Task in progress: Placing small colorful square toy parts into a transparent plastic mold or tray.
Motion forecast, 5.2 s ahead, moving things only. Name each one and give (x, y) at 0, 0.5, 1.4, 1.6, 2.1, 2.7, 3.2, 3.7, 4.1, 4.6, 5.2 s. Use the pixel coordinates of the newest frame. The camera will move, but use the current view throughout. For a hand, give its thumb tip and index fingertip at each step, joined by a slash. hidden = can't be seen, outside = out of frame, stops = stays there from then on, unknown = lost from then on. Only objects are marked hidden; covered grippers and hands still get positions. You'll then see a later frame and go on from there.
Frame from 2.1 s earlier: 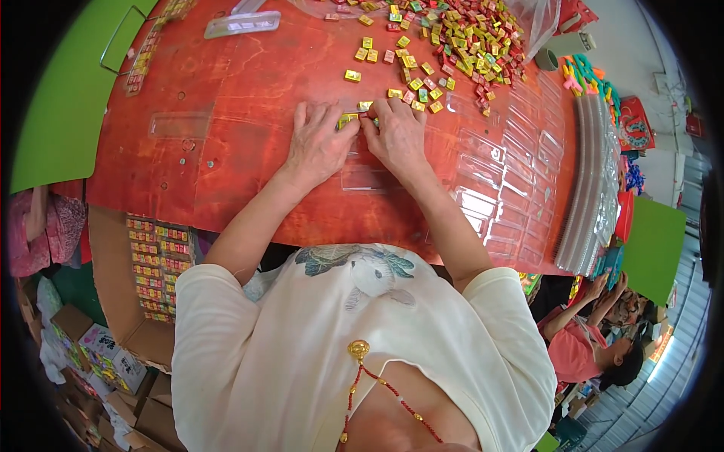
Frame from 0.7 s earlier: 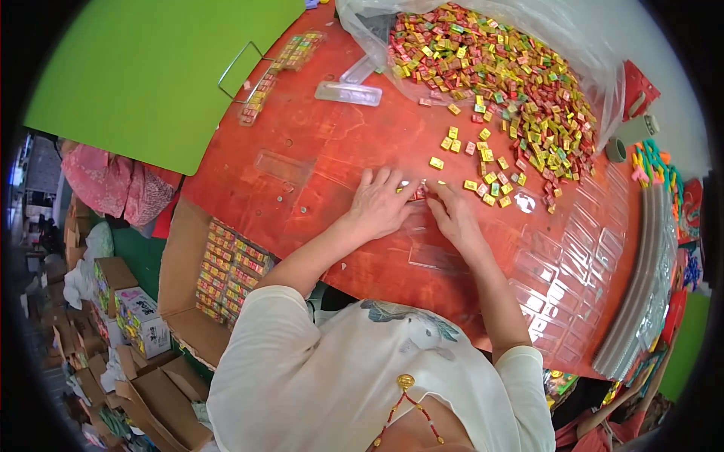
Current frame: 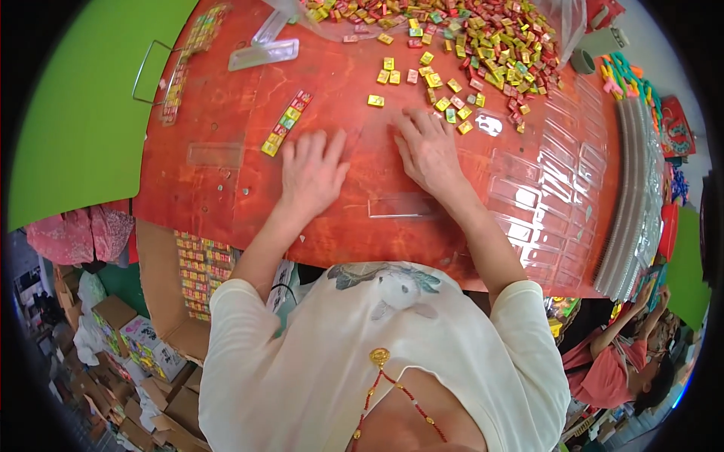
left hand: (344, 162)/(340, 129) (377, 79)/(386, 54) (354, 131)/(340, 121) (355, 129)/(339, 122) (365, 124)/(354, 111) (370, 115)/(363, 103) (384, 114)/(377, 95) (360, 125)/(352, 93) stops
right hand: (402, 140)/(398, 118) (404, 81)/(402, 65) (376, 120)/(385, 108) (369, 117)/(376, 105) (385, 121)/(391, 106) (388, 112)/(397, 102) (433, 92)/(441, 84) (408, 104)/(415, 96) (377, 103)/(385, 97) (458, 71)/(460, 64) (407, 73)/(408, 67)

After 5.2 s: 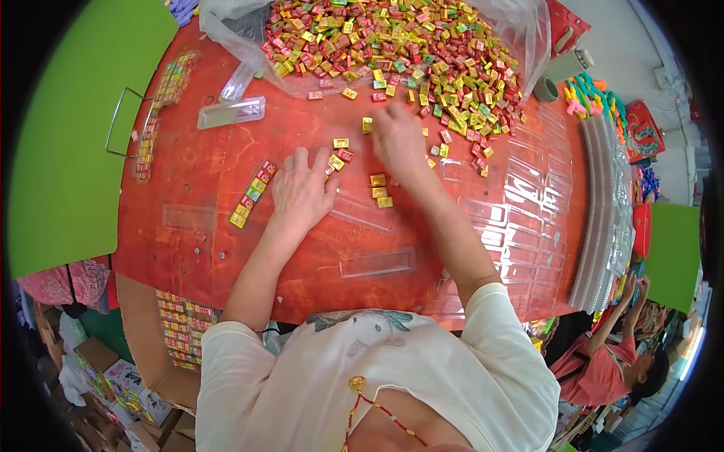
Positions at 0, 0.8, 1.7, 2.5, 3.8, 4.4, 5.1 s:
left hand: (333, 179)/(324, 151) (350, 134)/(341, 124) (321, 189)/(304, 161) (322, 188)/(310, 164) (307, 193)/(300, 179) (301, 205)/(293, 192) (322, 186)/(314, 160)
right hand: (373, 126)/(374, 120) (371, 150)/(376, 140) (357, 150)/(360, 138) (354, 152)/(354, 142) (334, 171)/(339, 159) (318, 180)/(309, 166) (346, 170)/(334, 151)

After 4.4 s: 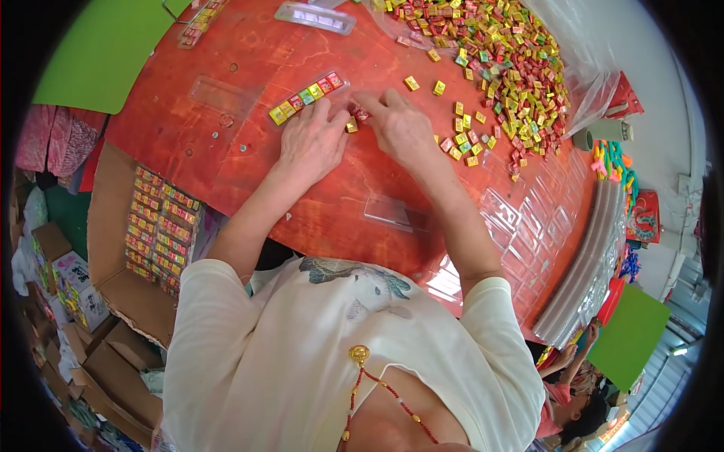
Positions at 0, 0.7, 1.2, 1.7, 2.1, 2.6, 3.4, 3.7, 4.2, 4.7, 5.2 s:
clear plastic tray: (420, 170) (420, 170) (427, 159) (435, 179) (428, 169) (421, 163) (429, 168) (425, 168) (423, 164) (415, 160) (319, 95)
left hand: (343, 134)/(341, 118) (370, 125)/(374, 98) (399, 156)/(412, 141) (410, 163)/(433, 140) (399, 169)/(421, 131) (370, 142)/(385, 119) (410, 166)/(423, 147) (428, 179)/(447, 156) (395, 168)/(414, 143) (398, 170)/(415, 147) (313, 108)/(318, 77)
right hand: (373, 116)/(369, 100) (399, 120)/(395, 98) (426, 165)/(431, 152) (439, 194)/(448, 183) (430, 181)/(439, 168) (435, 179)/(439, 171) (445, 180)/(448, 172) (449, 187)/(454, 178) (427, 180)/(430, 168) (428, 156)/(432, 154) (428, 165)/(429, 158)

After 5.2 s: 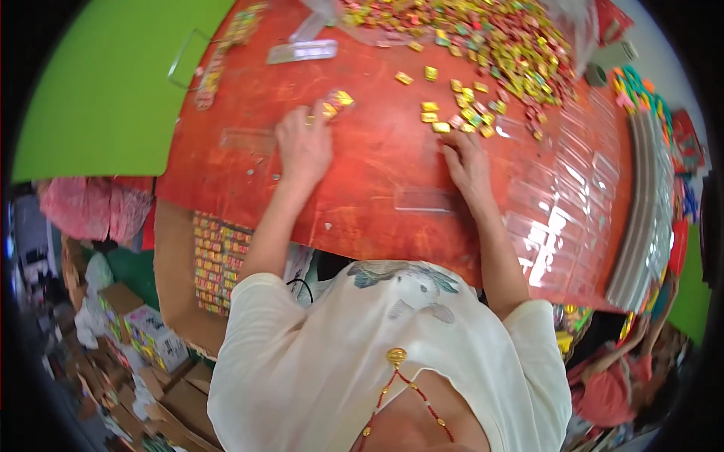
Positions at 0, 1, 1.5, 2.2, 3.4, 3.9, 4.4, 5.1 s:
clear plastic tray: (425, 200) (426, 163) stops
green square toy part: hidden hidden hidden hidden hidden hidden (434, 87) (383, 112)
left hand: (326, 127)/(320, 100) (410, 115)/(431, 97) (409, 128)/(420, 106) (398, 117)/(387, 109) (394, 135)/(397, 115) (404, 78)/(406, 57) (404, 94)/(407, 74) (374, 136)/(373, 118)
right hand: (446, 147)/(446, 140) (441, 134)/(443, 118) (449, 131)/(441, 112) (449, 131)/(450, 118) (423, 123)/(434, 115) (444, 49)/(450, 41) (438, 89)/(441, 88) (397, 113)/(396, 102)

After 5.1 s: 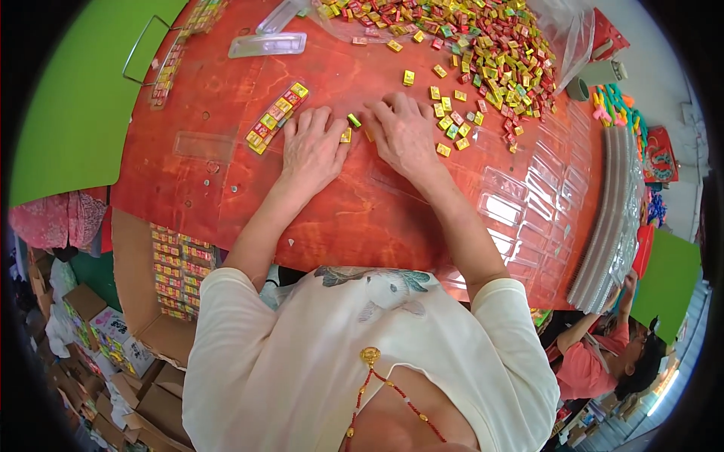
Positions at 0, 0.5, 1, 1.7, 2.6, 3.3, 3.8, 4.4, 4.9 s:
clear plastic tray: (398, 184) (398, 184) (398, 184) (398, 184) (397, 176) (402, 163) (391, 155) (387, 151) (384, 142)
green square toy part: (354, 120) (360, 130) (361, 130) (354, 126) hidden hidden (368, 159) (369, 154) (362, 145)
green and yellow square toy part: (452, 131) (452, 131) (452, 131) (452, 131) (452, 131) (452, 131) (448, 136) (442, 142) (431, 138)
left hand: (342, 144)/(342, 124) (342, 142)/(340, 123) (356, 142)/(352, 121) (366, 143)/(368, 125) (392, 197)/(407, 154) (389, 193)/(409, 157) (378, 172)/(376, 126) (354, 164)/(356, 133) (348, 157)/(353, 135)
right hand: (369, 122)/(369, 109) (364, 136)/(370, 121) (403, 147)/(406, 125) (383, 144)/(382, 127) (413, 191)/(413, 174) (434, 154)/(442, 154) (448, 125)/(458, 124) (443, 141)/(446, 141) (460, 117)/(467, 113)

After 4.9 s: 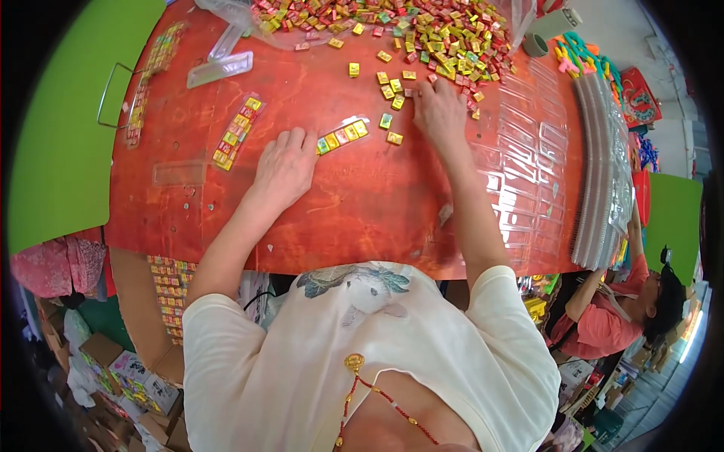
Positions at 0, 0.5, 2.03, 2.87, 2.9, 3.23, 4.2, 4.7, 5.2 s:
clear plastic tray with colorful parts: (234, 133) (234, 133) (234, 133) (238, 129) (237, 129) (232, 119) (143, 112) stops
clear plastic tray: (239, 132) (239, 132) (239, 132) (239, 126) (237, 126) (232, 116) (143, 109) stops
clear plastic tray: (340, 137) (329, 128) (318, 127) (242, 120) (239, 121) (233, 110) (144, 105) stops
clear plastic tray: (180, 174) (180, 174) (180, 174) (180, 174) (180, 174) (180, 174) (189, 178) (194, 180) (336, 128)
green square toy part: (322, 145) hidden (305, 142) hidden hidden hidden hidden hidden hidden
left hand: (312, 159)/(312, 137) (300, 156)/(317, 132) (303, 105)/(305, 91) (254, 133)/(251, 99) (254, 135)/(252, 101) (250, 128)/(253, 93) (163, 121)/(150, 92) (217, 166)/(195, 145) (351, 129)/(324, 98)
right hand: (415, 97)/(422, 92) (404, 92)/(415, 95) (356, 111)/(353, 101) (374, 131)/(369, 119) (374, 131)/(369, 119) (375, 128)/(370, 117) (378, 132)/(372, 120) (412, 167)/(413, 144) (398, 134)/(402, 108)

